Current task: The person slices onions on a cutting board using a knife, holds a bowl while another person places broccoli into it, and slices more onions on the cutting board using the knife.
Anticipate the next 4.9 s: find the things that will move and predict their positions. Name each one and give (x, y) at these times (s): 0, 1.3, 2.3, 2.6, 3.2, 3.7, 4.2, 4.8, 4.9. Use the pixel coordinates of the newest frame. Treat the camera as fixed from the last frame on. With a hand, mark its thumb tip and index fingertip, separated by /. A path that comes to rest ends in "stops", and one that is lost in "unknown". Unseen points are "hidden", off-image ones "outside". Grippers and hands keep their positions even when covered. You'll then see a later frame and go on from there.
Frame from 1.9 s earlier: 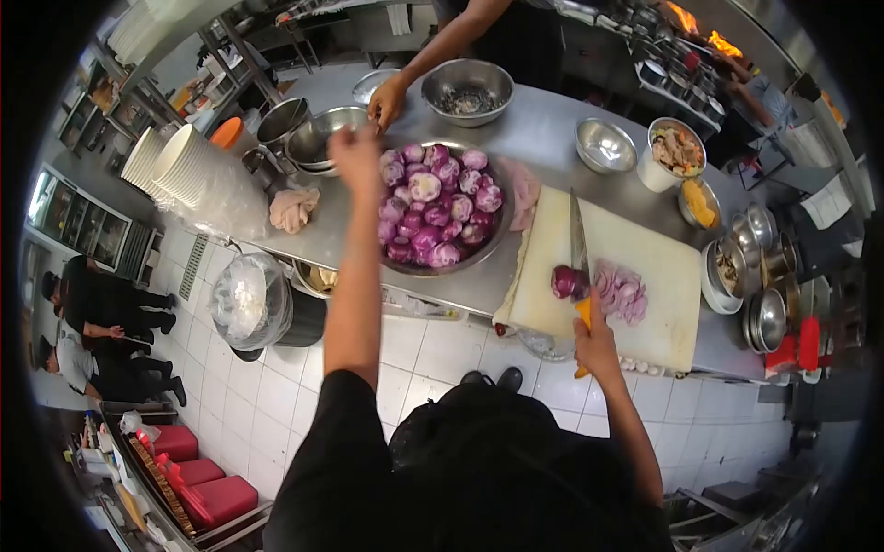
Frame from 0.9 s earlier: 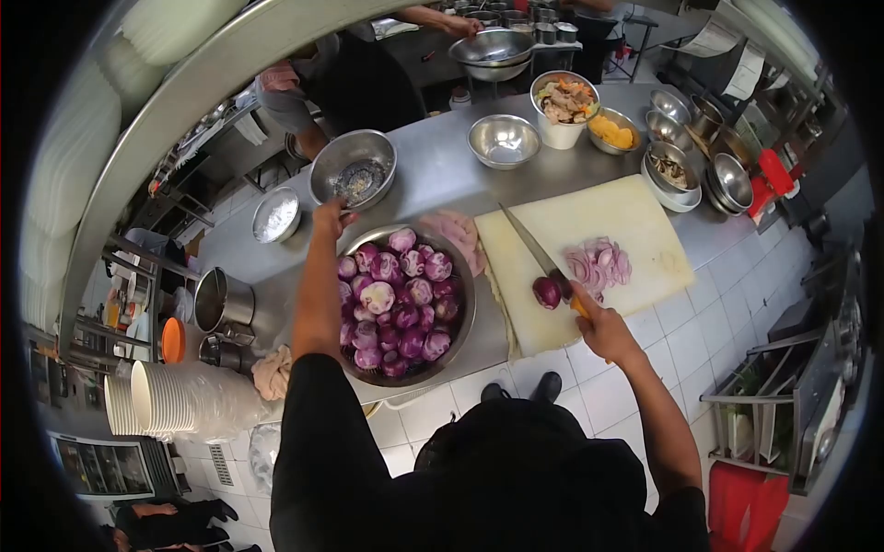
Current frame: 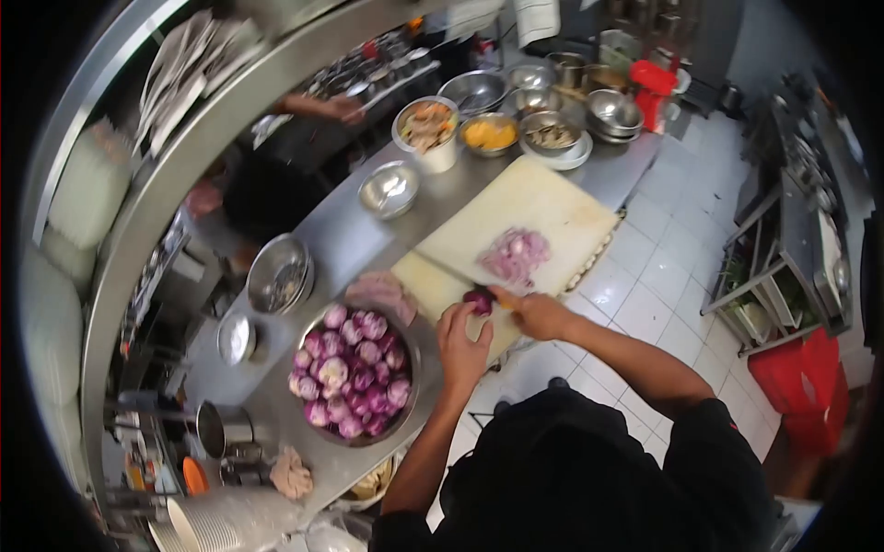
orange-handled chef's knife: (472, 283) (501, 289) (473, 280) (503, 292) (488, 284) (469, 286) (496, 291) (493, 268) (493, 267)
left hand: (486, 320)/(472, 301) (482, 293)/(470, 287) (479, 295)/(470, 290) unknown
right hand: (517, 313)/(493, 281) (534, 306)/(510, 273) (506, 295)/(483, 264) (538, 309)/(508, 276) (514, 289)/(481, 262) (506, 303)/(481, 273) (531, 304)/(500, 275) (527, 284)/(500, 255) (528, 283)/(500, 254)

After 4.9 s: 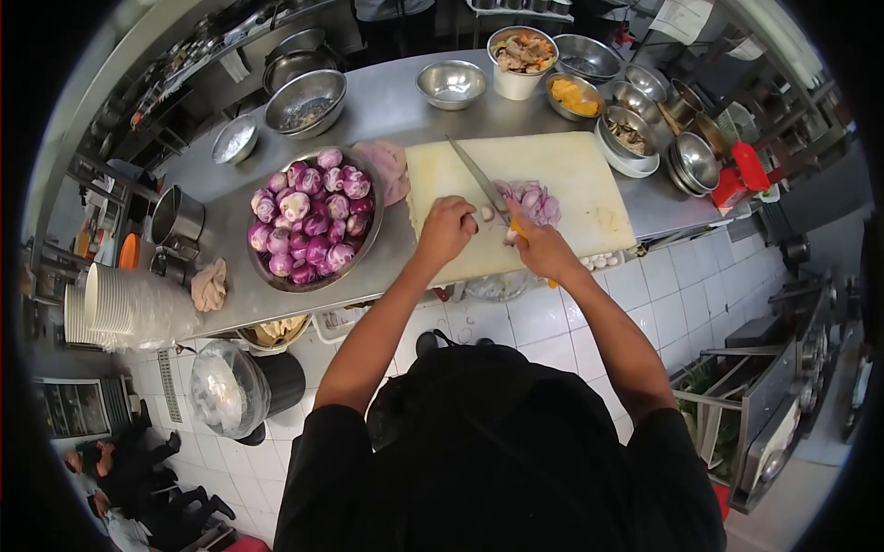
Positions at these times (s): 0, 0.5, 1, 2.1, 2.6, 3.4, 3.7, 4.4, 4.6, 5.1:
orange-handled chef's knife: (497, 201) (492, 230) (478, 204) (476, 219) (492, 238) (490, 239) (470, 210) (486, 237) (482, 230) (468, 208)
right hand: (519, 237)/(512, 194) (510, 260)/(503, 213) (491, 230)/(488, 183) (493, 260)/(489, 214) (511, 266)/(502, 218) (509, 269)/(499, 221) (484, 241)/(481, 197) (507, 264)/(499, 218) (498, 263)/(492, 215) (483, 239)/(481, 195)

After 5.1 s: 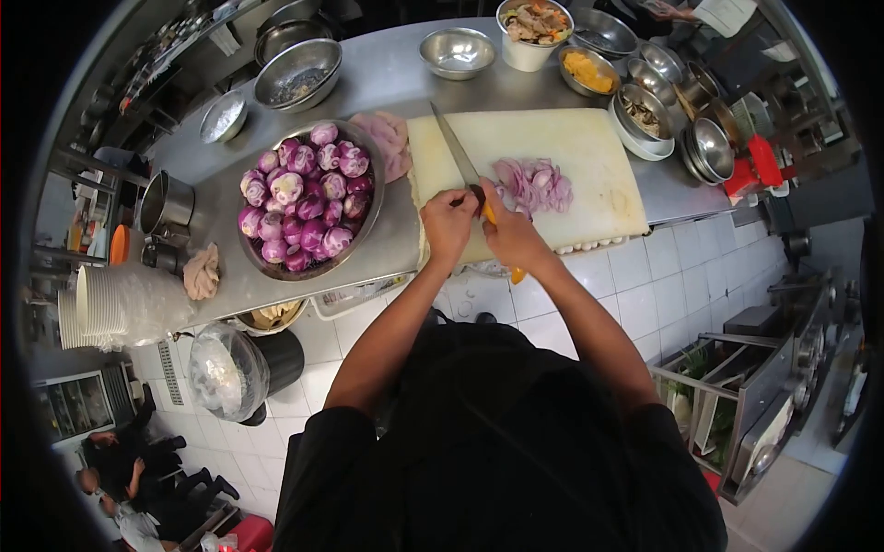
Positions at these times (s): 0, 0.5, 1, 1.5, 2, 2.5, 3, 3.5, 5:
orange-handled chef's knife: (474, 185) (457, 189) (452, 168) (460, 186) stops
red onion piece: (474, 197) (450, 237) hidden hidden hidden hidden hidden hidden hidden
metal tongs: hidden hidden hidden hidden (134, 253) (258, 86) (649, 135) (643, 122) (608, 131)
left hand: (472, 193)/(470, 194) (463, 225)/(457, 213) (213, 272)/(218, 268) (258, 379)/(264, 372) (262, 387)/(267, 382) (228, 308)/(243, 293) (346, 203)/(367, 207) (61, 306)/(93, 289) (62, 316)/(67, 331)
right hand: (490, 221)/(489, 173) (469, 238)/(466, 196) (438, 197)/(430, 180) (143, 253)/(137, 249) (140, 245)/(139, 244) (305, 95)/(293, 94) (666, 198)/(648, 167) (658, 166)/(648, 154) (606, 143)/(619, 141)

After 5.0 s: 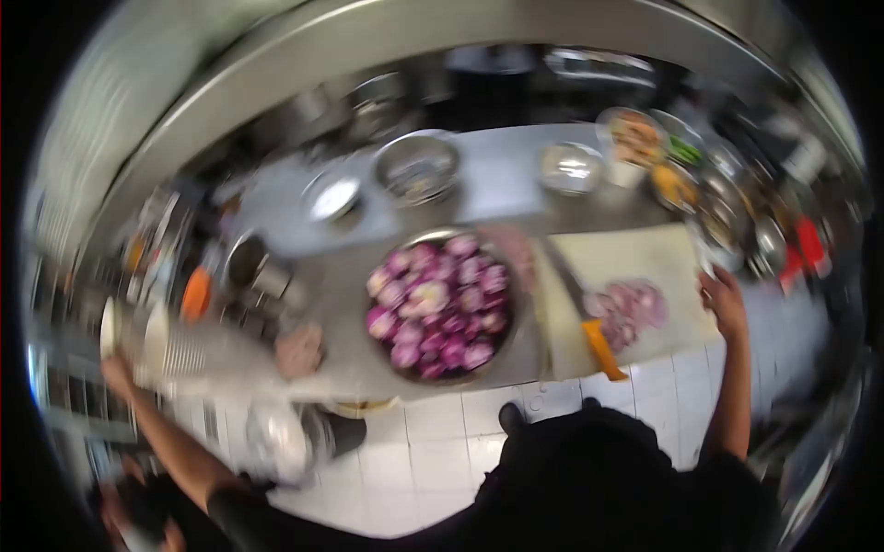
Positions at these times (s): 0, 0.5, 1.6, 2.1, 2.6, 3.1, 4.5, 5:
metal tongs: (702, 257) (689, 241) (699, 149) (713, 152) (712, 154) (711, 156) (735, 152) (697, 157)
white paper bowl: (113, 331) (113, 332) (702, 205) (706, 180) (708, 178) (695, 226) (705, 190) (698, 191)
broccoli florets: (682, 150) (682, 150) (682, 150) (682, 150) (682, 150) (682, 150) (658, 200) (653, 201)
left hand: (114, 336)/(117, 351) (106, 331)/(102, 349) (701, 229)/(691, 218) (709, 193)/(698, 184) (711, 197)/(702, 188) (700, 251)/(691, 245) (698, 193)/(691, 199) (690, 193)/(682, 197)
right hand: (703, 270)/(707, 262) (689, 263)/(689, 261) (709, 156)/(711, 151) (726, 153)/(724, 151) (719, 152)/(716, 145) (725, 160)/(723, 156) (753, 164)/(747, 156) (711, 151)/(705, 142)

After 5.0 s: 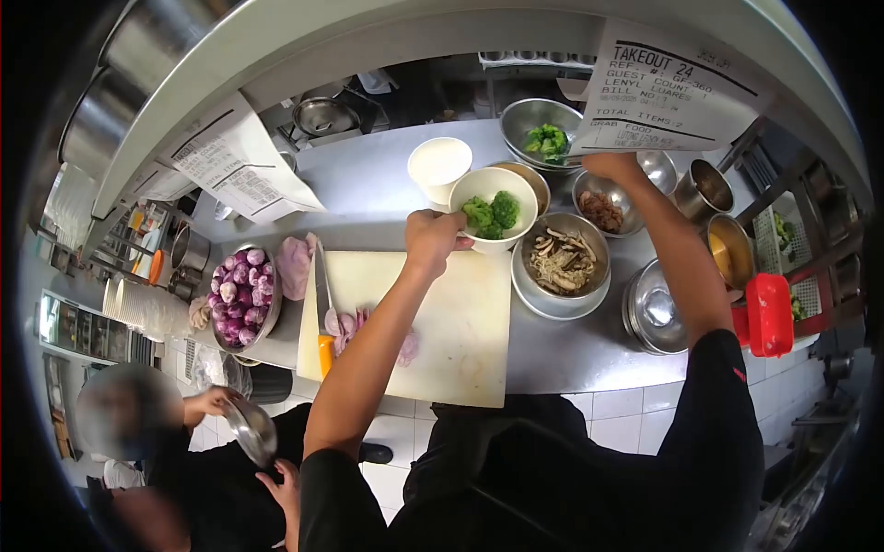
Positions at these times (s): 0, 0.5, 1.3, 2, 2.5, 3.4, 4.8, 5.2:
metal tongs: (566, 156) (565, 151) (569, 132) (573, 144) (574, 117) (556, 134) (572, 126) (565, 127)
white paper bowl: (493, 208) (502, 189) (500, 191) (492, 202) (526, 181) (485, 192) (496, 188) (504, 187)
broccoli florets: (490, 214) (500, 194) (497, 197) (492, 205) (523, 183) (488, 196) (499, 189) (504, 188)
left hand: (460, 213)/(459, 218) (475, 193)/(474, 192) (472, 192)/(469, 194) (463, 203)/(464, 207) (499, 177)/(496, 184) (454, 200)/(456, 203) (467, 191)/(467, 192) (474, 191)/(474, 190)
right hand: (590, 147)/(589, 135) (611, 160)/(616, 144) (600, 139)/(601, 124) (591, 140)/(598, 138) (630, 137)/(631, 120) (576, 130)/(578, 122) (599, 141)/(605, 134) (601, 144)/(603, 127)

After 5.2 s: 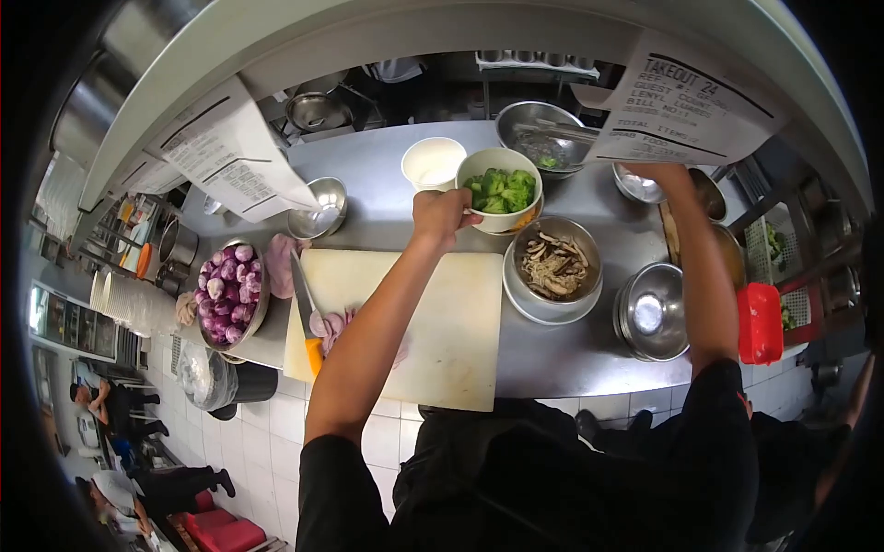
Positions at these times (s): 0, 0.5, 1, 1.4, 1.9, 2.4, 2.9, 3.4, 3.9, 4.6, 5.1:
metal tongs: (564, 131) (570, 162) (624, 176) (680, 195) (668, 199) (571, 163) (607, 161) (667, 192) (672, 151) (751, 198) (745, 232)
white paper bowl: (499, 189) (491, 191) (557, 188) (615, 201) (613, 213) stops
broccoli florets: (499, 190) (492, 196) (561, 186) (618, 199) (614, 216) stops
left hand: (468, 193)/(468, 192) (458, 200)/(459, 196) (530, 180)/(527, 182) (592, 191)/(590, 194) (589, 202)/(575, 199) (520, 276)/(517, 265) (478, 292)/(479, 286) (526, 288)/(527, 283) (432, 319)/(435, 315) (358, 365)/(366, 359) (325, 381)/(329, 381)
right hand: (599, 150)/(601, 133) (592, 149)/(591, 128) (662, 156)/(661, 140) (703, 222)/(707, 204) (697, 233)/(704, 211) (586, 143)/(591, 136) (638, 162)/(643, 157) (675, 210)/(680, 209) (653, 196)/(661, 189) (728, 204)/(730, 213) (714, 272)/(717, 279)

